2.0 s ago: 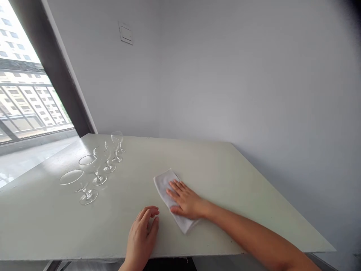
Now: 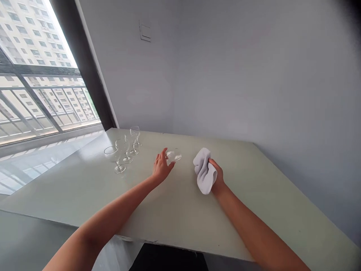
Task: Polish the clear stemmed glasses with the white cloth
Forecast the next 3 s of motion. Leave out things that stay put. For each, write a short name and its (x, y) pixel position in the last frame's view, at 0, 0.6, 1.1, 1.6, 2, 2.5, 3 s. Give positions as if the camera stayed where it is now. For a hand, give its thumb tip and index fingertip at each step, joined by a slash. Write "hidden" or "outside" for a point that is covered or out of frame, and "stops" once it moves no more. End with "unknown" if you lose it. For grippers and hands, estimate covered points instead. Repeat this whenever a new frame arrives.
white cloth: hidden (179, 181) (183, 187) (185, 186) (193, 183) (196, 189) (194, 187)
clear stemmed glass: (172, 157) (176, 162) (177, 165) (181, 165) (183, 169) (181, 174) (182, 172)
left hand: (173, 162)/(167, 150) (177, 168)/(174, 155) (177, 167)/(182, 160) (177, 166)/(182, 156) (182, 176)/(182, 162) (179, 173)/(175, 181) (179, 174)/(176, 176)

